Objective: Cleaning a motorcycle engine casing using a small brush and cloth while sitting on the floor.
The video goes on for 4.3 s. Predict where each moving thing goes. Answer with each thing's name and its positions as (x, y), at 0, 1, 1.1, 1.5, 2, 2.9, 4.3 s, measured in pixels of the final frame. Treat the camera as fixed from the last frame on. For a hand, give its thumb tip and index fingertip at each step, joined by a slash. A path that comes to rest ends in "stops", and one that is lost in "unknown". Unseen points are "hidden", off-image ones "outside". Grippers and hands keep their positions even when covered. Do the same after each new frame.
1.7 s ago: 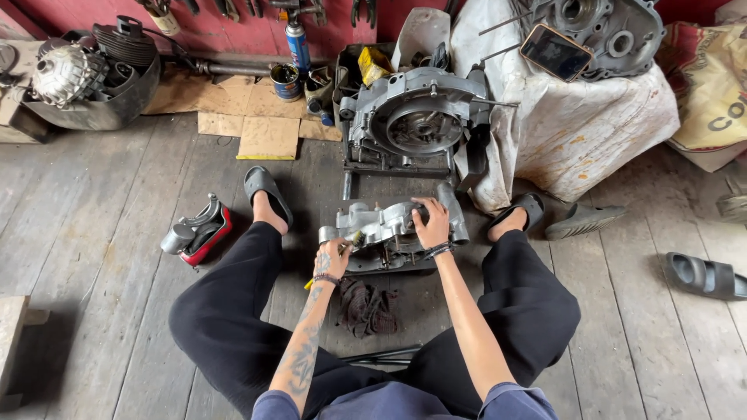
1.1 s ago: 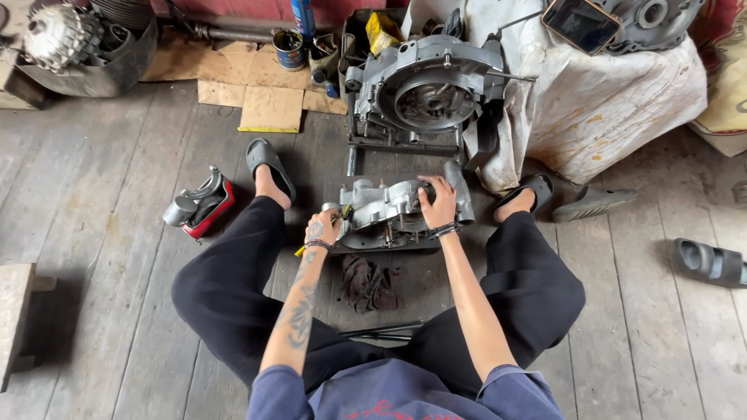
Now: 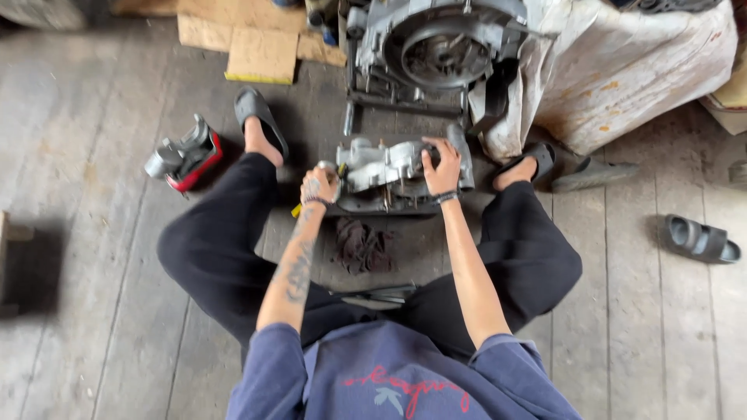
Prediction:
small yellow-handled brush: (321, 190) (338, 192) (352, 189) (364, 191) (386, 203) (373, 208) (377, 190)
left hand: (340, 178)/(335, 173) (351, 186)/(353, 183) (359, 185)/(360, 181) (371, 186)/(372, 182) (385, 191)/(384, 184) (380, 197)/(381, 190) (380, 195)/(389, 171)

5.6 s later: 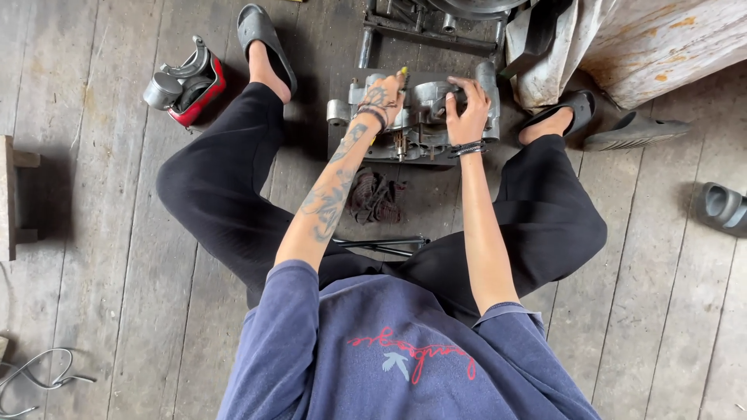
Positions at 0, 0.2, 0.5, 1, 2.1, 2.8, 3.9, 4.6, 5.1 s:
small yellow-handled brush: (394, 91) (381, 144) (382, 129) (383, 149) (417, 106) (405, 94) (522, 99) (500, 101) (495, 101)
silver aluminium engine casing half: (416, 112) (417, 114) (416, 112) (418, 110) (424, 112) (421, 112) (416, 120) (414, 128) (414, 128)
left hand: (405, 94)/(398, 95) (389, 122)/(395, 118) (401, 108)/(396, 119) (392, 133)/(398, 122) (415, 106)/(428, 74) (416, 82)/(406, 103) (393, 127)/(386, 111) (395, 144)/(390, 123) (398, 144)/(390, 124)
right hand: (449, 95)/(447, 81) (450, 96)/(448, 82) (450, 96)/(448, 82) (455, 95)/(454, 80) (452, 95)/(452, 79) (450, 94)/(450, 80) (488, 88)/(499, 96) (450, 114)/(476, 108) (444, 114)/(466, 115)

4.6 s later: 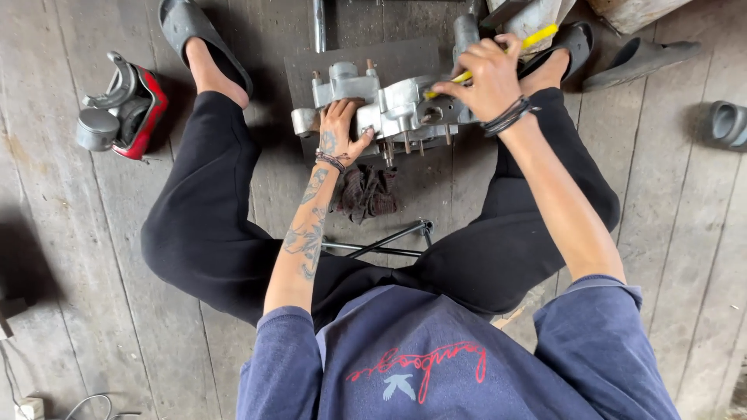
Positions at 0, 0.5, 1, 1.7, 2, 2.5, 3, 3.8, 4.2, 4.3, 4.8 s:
small yellow-handled brush: (490, 63) (483, 67) (485, 54) (502, 40) (516, 72) (513, 77) (511, 71) (516, 61) (509, 46) (501, 41) (493, 35)
left hand: (374, 132)/(363, 105) (377, 132)/(363, 106) (376, 131)/(362, 105) (375, 127)/(361, 103) (375, 127)/(362, 105) (375, 126)/(361, 104) (370, 125)/(359, 103) (364, 106)/(361, 103) (369, 109)/(367, 97) stops
right hand: (432, 88)/(462, 75) (425, 94)/(450, 85) (437, 94)/(464, 80) (445, 77)/(475, 65) (469, 81)/(496, 77) (467, 97)/(492, 89) (463, 92)/(487, 84) (465, 79)/(486, 75) (460, 65)/(487, 57) (456, 65)/(483, 56) (457, 61)/(482, 48)

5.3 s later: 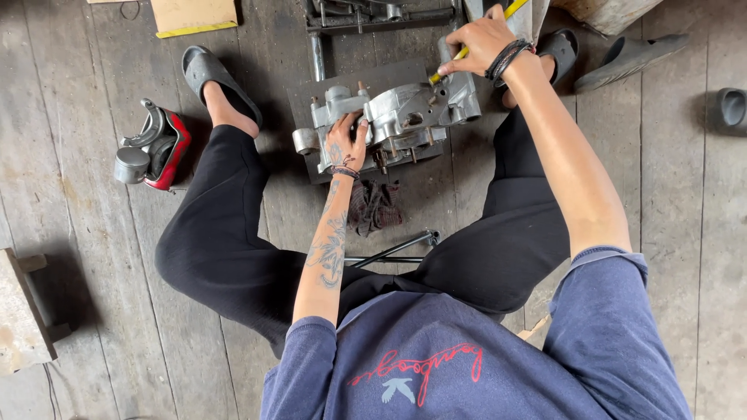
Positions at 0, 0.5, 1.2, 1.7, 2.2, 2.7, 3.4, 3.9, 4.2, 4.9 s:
small yellow-handled brush: (476, 42) (478, 42) (492, 104) (453, 139) (453, 141) (452, 155) (453, 121) (476, 118) stops
right hand: (439, 73)/(462, 61) (440, 74)/(463, 61) (486, 94)/(489, 73) (454, 127)/(455, 114) (455, 122)/(452, 116) (454, 144)/(447, 132) (418, 132)/(427, 120) (435, 128)/(444, 123) (437, 128)/(447, 125) (478, 119)/(476, 119)

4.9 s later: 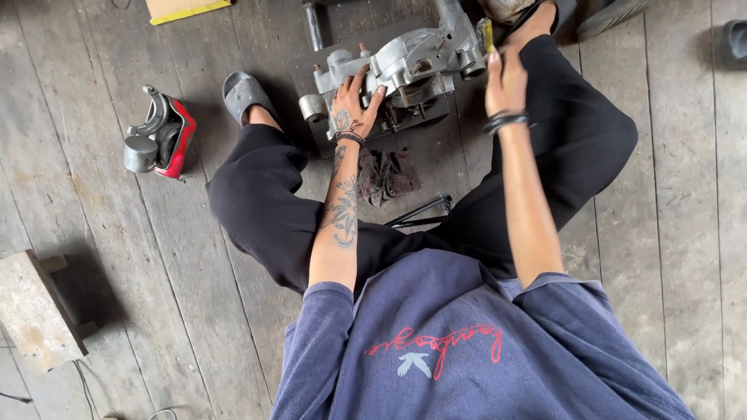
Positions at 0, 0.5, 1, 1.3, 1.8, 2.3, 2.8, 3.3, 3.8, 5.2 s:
small yellow-handled brush: (491, 58) (463, 94) (466, 94) (462, 96) (449, 105) (456, 100) (469, 92) (469, 105) (475, 107) (474, 77)
right hand: (491, 57)/(488, 59) (458, 93)/(468, 84) (471, 86)/(460, 94) (458, 91)/(457, 91) (452, 94)/(444, 94) (458, 92)/(454, 85) (466, 82)/(458, 96) (464, 84)/(466, 86) (474, 114)/(473, 94) (479, 85)/(477, 71)

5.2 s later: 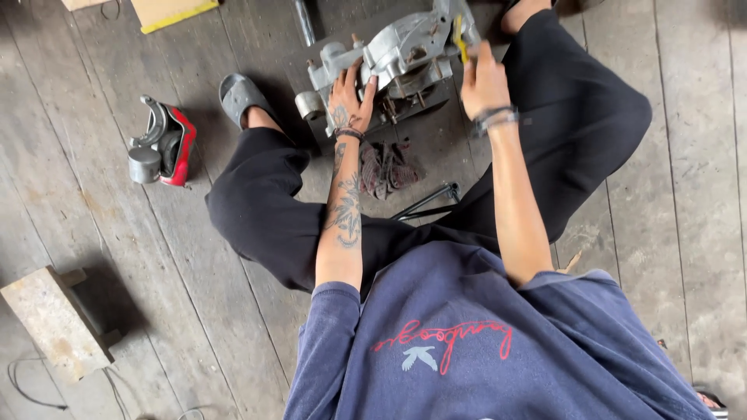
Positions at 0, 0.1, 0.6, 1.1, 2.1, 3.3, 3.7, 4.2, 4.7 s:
small yellow-handled brush: (468, 61) (466, 73) (466, 60) (460, 63) (449, 53) (466, 57) (490, 41) outside (463, 7)
silver aluminium engine casing half: (393, 61) (391, 56) (395, 55) (391, 57) (378, 56) (391, 50) (394, 63) stops
left hand: (376, 76)/(362, 58) (375, 76)/(360, 57) (375, 75)/(361, 62) (371, 72)/(358, 56) (361, 70)/(348, 51) (373, 71)/(359, 53) (381, 79)/(365, 58) stops
right hand: (474, 68)/(471, 54) (473, 80)/(468, 68) (472, 67)/(465, 57) (466, 77)/(460, 67) (451, 68)/(452, 55) (471, 82)/(472, 68) (476, 38)/(490, 39) outside (438, 13)/(468, 0)

